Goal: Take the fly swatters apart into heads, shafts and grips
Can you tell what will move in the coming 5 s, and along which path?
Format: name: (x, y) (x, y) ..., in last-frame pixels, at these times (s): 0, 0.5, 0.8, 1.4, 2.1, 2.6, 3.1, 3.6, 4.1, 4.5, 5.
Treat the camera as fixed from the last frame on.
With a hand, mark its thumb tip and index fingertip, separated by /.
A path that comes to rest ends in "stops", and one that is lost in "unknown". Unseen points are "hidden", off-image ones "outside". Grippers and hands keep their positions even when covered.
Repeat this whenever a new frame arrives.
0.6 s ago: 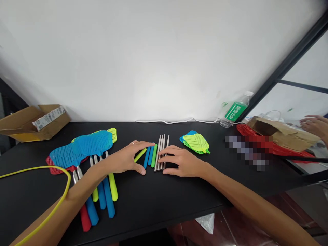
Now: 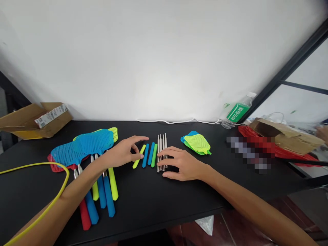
left hand: (147, 154)/(149, 139) (154, 157)/(155, 143) (156, 169)/(158, 147) (157, 170)/(158, 149) (156, 169)/(156, 153) (156, 172)/(156, 154) (156, 174)/(157, 153) (157, 173)/(157, 153) (156, 169)/(155, 150) stops
right hand: (163, 176)/(158, 168) (163, 175)/(157, 164) (164, 175)/(159, 164) (164, 174)/(155, 164) (163, 171)/(159, 163) (163, 176)/(157, 164) (163, 172)/(157, 164) (163, 172)/(159, 165) (163, 164)/(161, 159) (163, 169)/(160, 163) (164, 164)/(160, 158)

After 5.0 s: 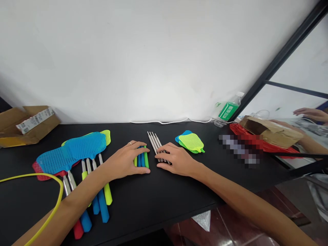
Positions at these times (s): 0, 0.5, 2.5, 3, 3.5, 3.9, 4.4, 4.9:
yellow-green swatter head: (106, 137) (106, 137) (106, 137) (120, 129) (142, 118) (139, 99) (193, 113) (197, 133)
metal swatter shaft: (100, 159) (100, 159) (100, 159) (107, 148) (114, 136) (118, 120) (166, 126) (169, 136)
yellow-green swatter grip: (108, 194) (108, 194) hidden hidden (81, 166) (96, 149) (145, 137) (144, 138)
right hand: (158, 165)/(155, 159) (159, 164)/(155, 160) (164, 158)/(159, 153) (164, 156)/(159, 152) (164, 157)/(159, 154) (164, 158)/(159, 156) (174, 137)/(167, 131) (180, 132)/(170, 135)

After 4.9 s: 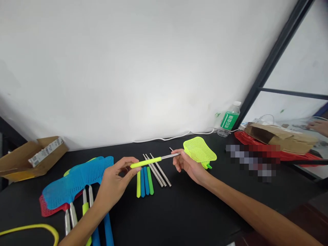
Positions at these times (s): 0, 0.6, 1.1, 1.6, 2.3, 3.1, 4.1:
yellow-green swatter head: (199, 150) (209, 163) (208, 162) (216, 175) (210, 155) (206, 144) (189, 128)
metal swatter shaft: (171, 156) (180, 169) (180, 168) (178, 174) (179, 163) (177, 157) (184, 166)
yellow-green swatter grip: (146, 162) (155, 176) (156, 174) (154, 176) (153, 169) (152, 169) (134, 171)
left hand: (140, 167)/(138, 163) (144, 179)/(145, 175) (143, 178)/(144, 176) (138, 171)/(126, 189) (141, 175)/(142, 173) (142, 178)/(140, 176) (129, 177)/(120, 187)
right hand: (182, 150)/(172, 153) (176, 160)/(177, 183) (176, 161)/(179, 183) (175, 169)/(171, 186) (180, 159)/(176, 165) (181, 155)/(177, 155) (181, 154)/(183, 166)

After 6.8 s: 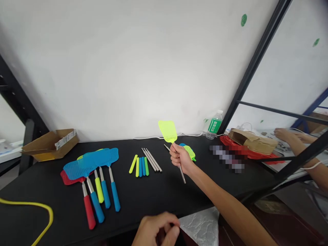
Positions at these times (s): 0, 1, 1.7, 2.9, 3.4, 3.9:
yellow-green swatter head: (168, 131) (190, 144) (201, 167) (182, 219) (178, 221) (181, 239)
metal swatter shaft: (179, 165) (208, 176) outside outside outside outside
right hand: (172, 142)/(175, 151) (191, 152)/(196, 159) (200, 184)/(197, 195) (208, 208)/(192, 202) (193, 244)/(183, 214) (201, 240)/(195, 238)

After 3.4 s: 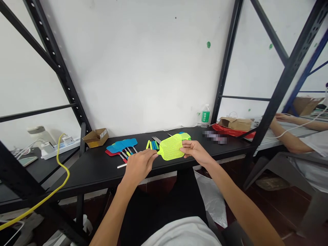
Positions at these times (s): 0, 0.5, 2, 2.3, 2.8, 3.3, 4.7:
yellow-green swatter head: (173, 147) (174, 148) (176, 149) (173, 142) (177, 146) (177, 146) (181, 149)
metal swatter shaft: (136, 160) (138, 164) (137, 163) (135, 160) (134, 159) (135, 159) (141, 165)
left hand: (156, 154)/(157, 155) (158, 155)/(158, 163) (156, 154)/(157, 160) (156, 153)/(156, 153) (157, 153)/(158, 153) (158, 154)/(159, 154) (161, 155)/(160, 163)
right hand: (179, 151)/(176, 146) (181, 146)/(180, 148) (188, 145)/(177, 148) (187, 138)/(180, 135) (185, 140)/(176, 144) (184, 149)/(178, 144) (187, 146)/(183, 146)

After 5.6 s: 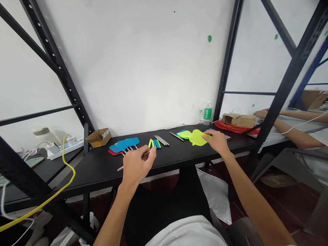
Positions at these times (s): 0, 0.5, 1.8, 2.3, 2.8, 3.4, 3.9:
yellow-green swatter head: (198, 138) (196, 140) (199, 145) (196, 143) (196, 143) (195, 142) (189, 133)
right hand: (204, 136)/(202, 134) (200, 139)/(199, 136) (199, 147)/(200, 142) (197, 146)/(199, 137) (197, 149)/(198, 138) (199, 148)/(196, 140) (194, 139)/(193, 133)

